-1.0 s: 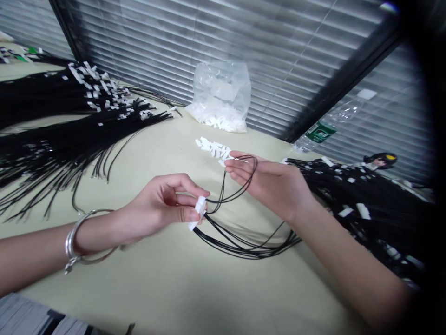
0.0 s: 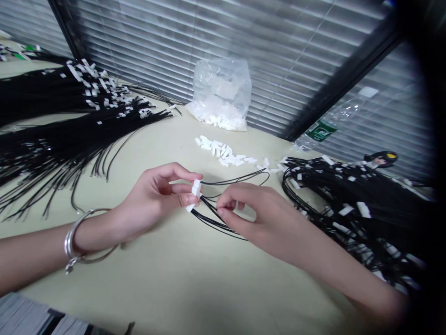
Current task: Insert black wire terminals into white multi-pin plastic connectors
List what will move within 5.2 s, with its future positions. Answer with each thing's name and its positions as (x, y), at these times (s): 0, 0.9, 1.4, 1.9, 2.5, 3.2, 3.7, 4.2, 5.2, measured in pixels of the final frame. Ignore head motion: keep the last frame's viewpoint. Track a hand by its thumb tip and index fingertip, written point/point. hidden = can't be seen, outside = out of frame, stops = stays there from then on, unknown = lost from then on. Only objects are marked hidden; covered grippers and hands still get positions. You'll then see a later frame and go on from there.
black wire harness with white connectors: (215, 205) (220, 204) (222, 197) (223, 203) (218, 209) (218, 212) (218, 216) (226, 208) (227, 203)
left hand: (197, 197)/(199, 182) (198, 194)/(199, 179) (194, 189)/(194, 174) (196, 193)/(198, 179) (199, 202)/(202, 185) (200, 202)/(205, 186) (202, 207)/(207, 191) (201, 202)/(201, 191) (200, 197)/(199, 184)
right hand: (226, 210)/(225, 218) (240, 196)/(230, 193) unknown

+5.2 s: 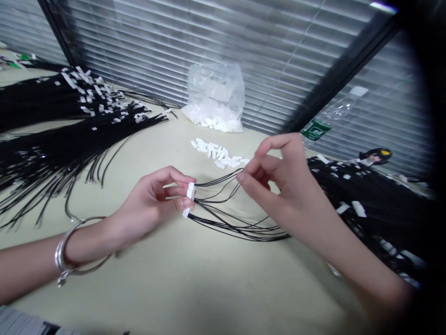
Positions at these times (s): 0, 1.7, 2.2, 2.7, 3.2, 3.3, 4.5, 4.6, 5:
black wire harness with white connectors: (220, 207) (218, 207) (212, 210) (211, 211) (208, 218) (207, 219) (207, 224) stops
left hand: (193, 201)/(192, 188) (193, 202)/(189, 189) (195, 204)/(191, 191) (193, 205)/(192, 190) (195, 213)/(197, 199) (195, 213)/(196, 200) (196, 217)/(200, 204) (197, 218)/(200, 206) (196, 216)/(197, 200)

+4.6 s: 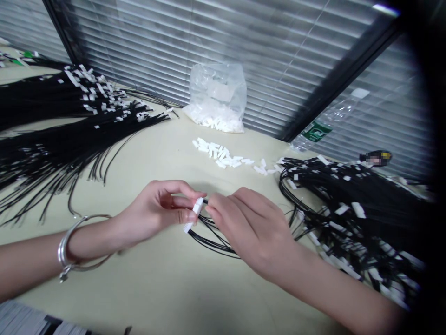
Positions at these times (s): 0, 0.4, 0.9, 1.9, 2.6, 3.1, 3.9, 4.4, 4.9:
black wire harness with white connectors: (209, 222) (208, 220) (208, 219) (209, 220) (211, 222) (224, 220) (211, 195) (216, 203) (218, 199)
left hand: (200, 216)/(203, 204) (199, 214)/(200, 198) (200, 212)/(199, 198) (199, 214)/(200, 199) (199, 215)/(202, 202) (196, 214)/(198, 198) (190, 190)/(188, 177) (192, 197)/(191, 184) (193, 194)/(190, 182)
right hand: (213, 213)/(212, 206) (217, 208)/(213, 205) (221, 206)/(220, 208) (219, 210)/(219, 210) (221, 207)/(219, 200) (261, 153)/(250, 182) (223, 189)/(224, 190) (241, 187)/(230, 189) unknown

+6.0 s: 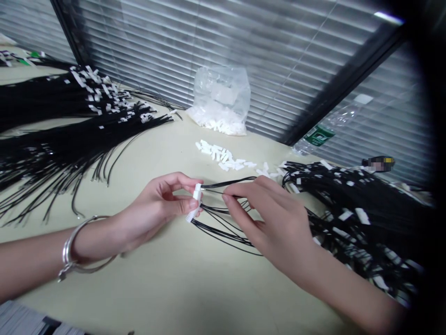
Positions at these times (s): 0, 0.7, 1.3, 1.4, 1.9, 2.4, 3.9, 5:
black wire harness with white connectors: (216, 210) (215, 215) (212, 203) (214, 200) (229, 189) (220, 195) (225, 206) (217, 212)
left hand: (200, 204)/(202, 189) (201, 207)/(203, 194) (198, 198)/(198, 186) (197, 196)/(197, 187) (193, 189)/(190, 181) (191, 189)/(188, 181) (197, 195)/(193, 186) (202, 202)/(199, 189)
right hand: (232, 201)/(229, 200) (229, 204)/(224, 204) (222, 218)/(222, 220) (224, 210)/(226, 217) (430, 106)/(372, 96) unknown

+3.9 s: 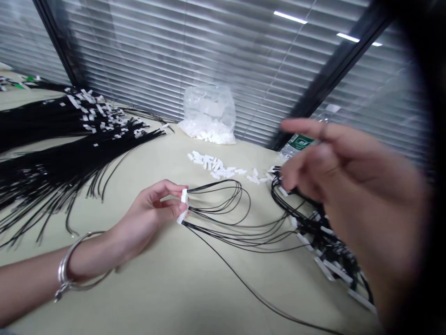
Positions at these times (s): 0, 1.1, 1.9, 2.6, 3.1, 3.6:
black wire harness with white connectors: (215, 214) (206, 219) (206, 223) (203, 228) (209, 225) (210, 199)
left hand: (188, 205)/(184, 196) (192, 212)/(189, 199) (192, 216)/(190, 203) (195, 222)/(194, 210) (193, 219)/(192, 208) (179, 197)/(178, 180)
right hand: (307, 153)/(288, 131) (219, 215)/(226, 226) (220, 219)/(215, 213) (214, 222)/(213, 222) (213, 207)/(210, 192) (249, 165)/(233, 168)

